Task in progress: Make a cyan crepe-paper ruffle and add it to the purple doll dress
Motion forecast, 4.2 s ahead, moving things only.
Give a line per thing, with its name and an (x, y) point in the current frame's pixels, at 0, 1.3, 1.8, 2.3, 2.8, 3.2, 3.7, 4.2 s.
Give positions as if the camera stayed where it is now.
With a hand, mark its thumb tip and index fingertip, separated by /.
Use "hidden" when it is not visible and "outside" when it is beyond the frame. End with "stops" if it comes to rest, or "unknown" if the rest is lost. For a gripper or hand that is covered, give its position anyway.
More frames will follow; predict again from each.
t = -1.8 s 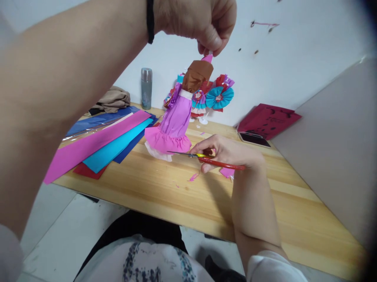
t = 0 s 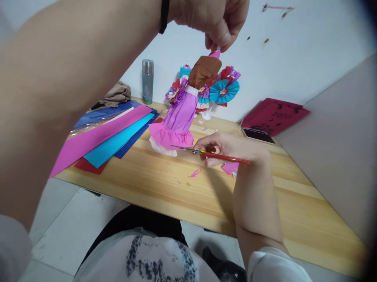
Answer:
right hand: (203, 171)/(203, 161) (203, 167)/(203, 161) (203, 170)/(204, 161) (204, 170)/(203, 160) (206, 173)/(201, 160) (206, 170)/(204, 161) (205, 168)/(206, 161) (205, 170)/(213, 158)

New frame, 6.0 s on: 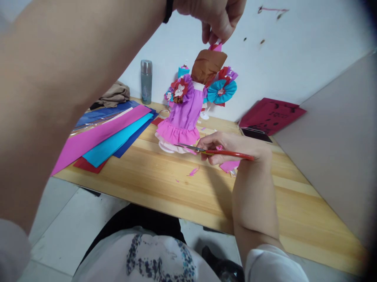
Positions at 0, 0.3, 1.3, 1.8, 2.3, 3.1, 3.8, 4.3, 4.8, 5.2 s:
purple and pink paper doll dress: (188, 107) (188, 104) (190, 106) (190, 107) (190, 106) (183, 104) (176, 108) (170, 107) (164, 105) (166, 109)
red and yellow scissors: (207, 151) (209, 152) (204, 151) (205, 150) (207, 149) (213, 150) (225, 141) (211, 146) (165, 162) (163, 163)
left hand: (222, 40)/(221, 45) (222, 37)/(224, 40) (225, 38)/(223, 43) (222, 42)/(225, 45) (220, 42)/(221, 46) (210, 35)/(211, 41) (194, 53)/(192, 58) (182, 58)/(180, 61) (174, 62)/(173, 66) (171, 70)/(172, 73)
right hand: (208, 167)/(202, 160) (209, 166)/(206, 160) (205, 166)/(212, 156) (206, 168)/(213, 156) (206, 167)/(214, 156) (205, 159)/(210, 155) (214, 143)/(220, 144) (203, 149)/(208, 149) (168, 169)/(161, 162) (166, 167)/(161, 163)

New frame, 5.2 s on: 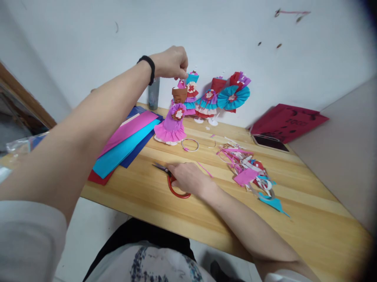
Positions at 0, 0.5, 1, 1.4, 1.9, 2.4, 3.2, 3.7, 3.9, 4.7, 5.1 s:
red and yellow scissors: (171, 174) (179, 168) stops
left hand: (182, 77)/(183, 80) (183, 76)/(186, 79) (185, 76)/(185, 79) (191, 79)/(191, 84) (189, 77)/(190, 81) (179, 69)/(184, 82) (160, 130)/(166, 133) (159, 131)/(165, 132) stops
right hand: (175, 179)/(169, 174) (196, 179)/(191, 177) (202, 175)/(203, 174) (196, 146)/(196, 148) (194, 146)/(194, 147) (183, 144)/(181, 144) (178, 149)/(171, 144) (174, 149)/(170, 144) (175, 150)/(171, 142) (187, 167)/(191, 168) (179, 155)/(173, 149)

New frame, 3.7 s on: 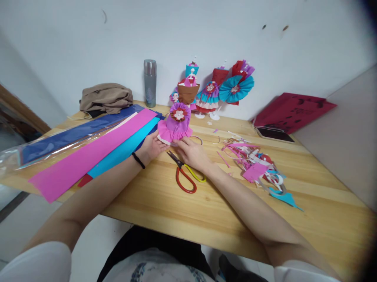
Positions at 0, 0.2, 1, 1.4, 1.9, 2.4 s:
left hand: (159, 130)/(166, 131) (159, 131)/(167, 131) (159, 131)/(166, 129) (157, 131)/(166, 130) (153, 132)/(159, 134) (163, 91)/(162, 92)
right hand: (177, 148)/(172, 143) (178, 149)/(173, 141) (192, 167)/(197, 168) (182, 154)/(176, 148) (191, 182)/(196, 178) (194, 185)/(186, 174)

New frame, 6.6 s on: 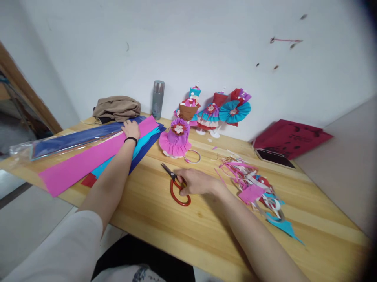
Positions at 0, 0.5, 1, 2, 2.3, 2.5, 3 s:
red and yellow scissors: (176, 180) (176, 181) (176, 181) (181, 205) stops
cyan crepe-paper strip: (141, 143) (143, 142) (132, 118) (233, 183) (214, 187) (227, 177) (199, 166)
left hand: (136, 126)/(135, 124) (151, 134)/(148, 131) (133, 109)/(134, 112) (241, 166)/(230, 171) (247, 183)/(234, 179) (217, 178)/(215, 175) (197, 161)/(185, 154)
right hand: (183, 196)/(182, 184) (182, 195)/(181, 185) (182, 196)/(182, 184) (332, 152)/(263, 133) (267, 163)/(262, 157) (282, 156)/(279, 146) (257, 166)/(265, 172)

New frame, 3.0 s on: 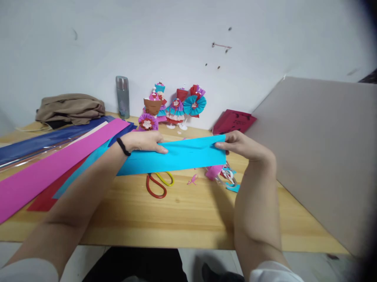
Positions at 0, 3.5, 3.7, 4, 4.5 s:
red and yellow scissors: (157, 179) (175, 173) (183, 167) (186, 165) (184, 174)
cyan crepe-paper strip: (168, 157) (111, 183) (119, 183) (118, 183) (112, 186)
left hand: (167, 153)/(156, 149) (143, 170)/(142, 173) (147, 169)/(146, 172) (148, 169)/(145, 172) (145, 166)/(134, 169)
right hand: (213, 148)/(219, 152) (182, 181)/(177, 172) (180, 184)/(177, 168) (180, 179)/(180, 167) (178, 187)/(176, 172)

